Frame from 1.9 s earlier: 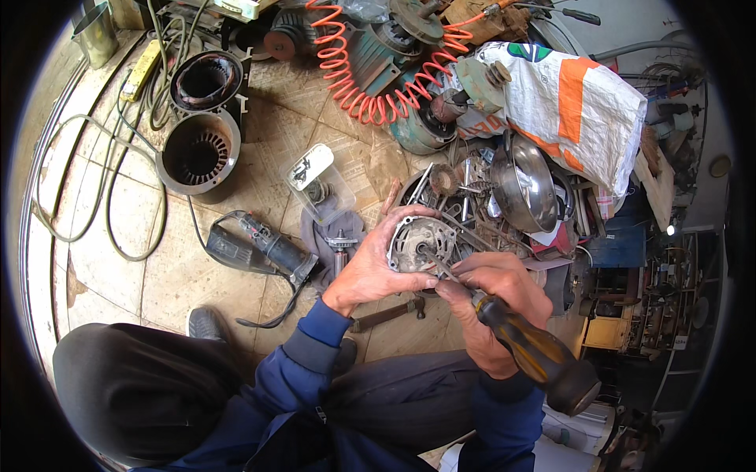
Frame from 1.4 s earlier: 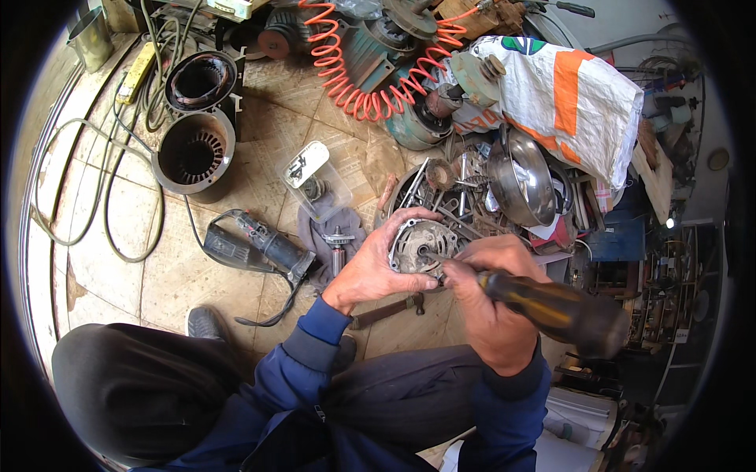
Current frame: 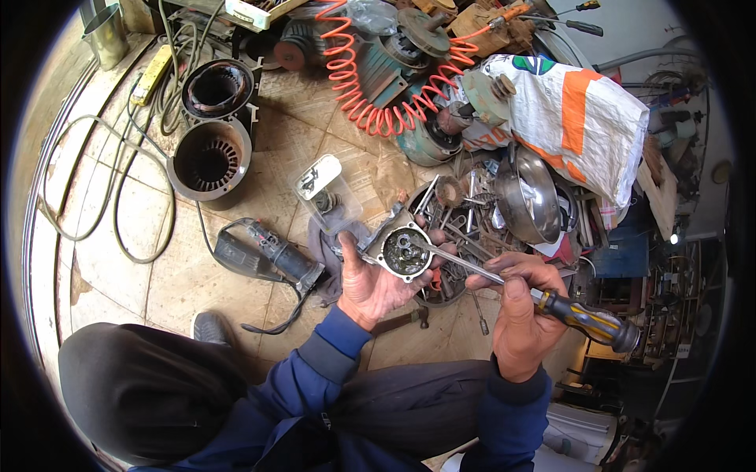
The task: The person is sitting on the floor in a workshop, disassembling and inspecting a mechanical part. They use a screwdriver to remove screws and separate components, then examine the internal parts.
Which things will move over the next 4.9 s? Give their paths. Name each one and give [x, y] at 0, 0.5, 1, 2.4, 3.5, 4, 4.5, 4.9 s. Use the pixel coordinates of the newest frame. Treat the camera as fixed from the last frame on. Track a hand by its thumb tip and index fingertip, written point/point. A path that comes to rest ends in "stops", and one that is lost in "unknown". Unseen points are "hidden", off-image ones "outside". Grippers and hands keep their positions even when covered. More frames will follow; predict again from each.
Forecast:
black and yellow screwdriver: [541, 297] [529, 300] [528, 302] [518, 312] [501, 319] [491, 325] [487, 327] [457, 346]
left hand: [323, 231]/[418, 213] [332, 226]/[427, 219] [331, 225]/[426, 217] [340, 226]/[430, 220] [333, 218]/[425, 220] stops
right hand: [509, 283]/[508, 272] [489, 283]/[493, 274] [486, 282]/[491, 273] [475, 288]/[483, 280] [454, 293]/[466, 282] [447, 299]/[460, 287] [444, 300]/[456, 287] [429, 310]/[436, 300]

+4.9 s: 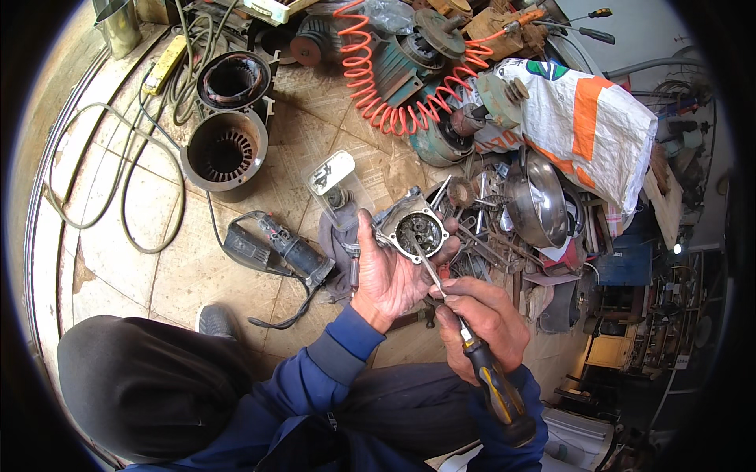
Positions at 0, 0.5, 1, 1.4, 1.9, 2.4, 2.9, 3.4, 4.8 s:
silver metal gearbox housing: [413, 230] [413, 227] [414, 226] [420, 226] [424, 233] [437, 238] [441, 240] [441, 242] [434, 237]
black and yellow screwdriver: [471, 342] [515, 301] [518, 293] [516, 255] [527, 250] [528, 244] [534, 245] stops
left hand: [350, 211]/[437, 209] [346, 209]/[434, 203] [344, 209]/[431, 196] [359, 227]/[432, 195] [451, 279]/[440, 192] [463, 282]/[441, 197] [468, 282]/[445, 202] [469, 284]/[447, 203] [470, 276]/[455, 218]
right hand: [444, 307]/[453, 296] [484, 285]/[489, 270] [494, 276]/[495, 263] [523, 247]/[513, 243] [530, 237]/[520, 242] [535, 229]/[519, 240] [535, 226]/[521, 238] [533, 228]/[521, 229] [539, 229]/[526, 236]

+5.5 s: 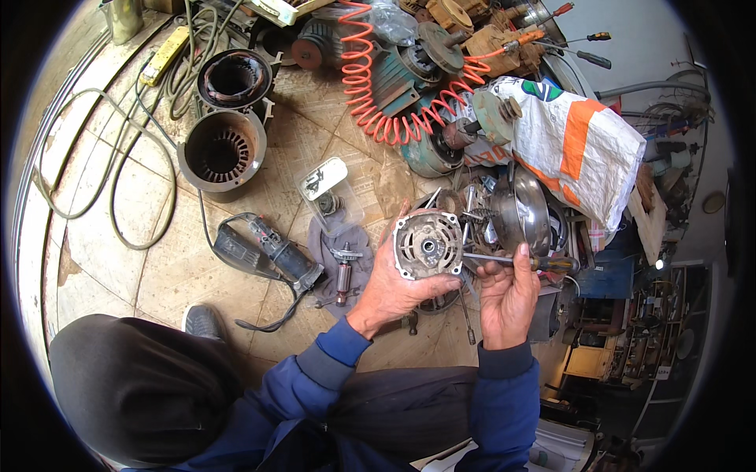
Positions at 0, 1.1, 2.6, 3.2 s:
left hand: [458, 284]/[435, 218] [452, 287]/[434, 214] [453, 289]/[436, 217] [455, 296]/[447, 231]

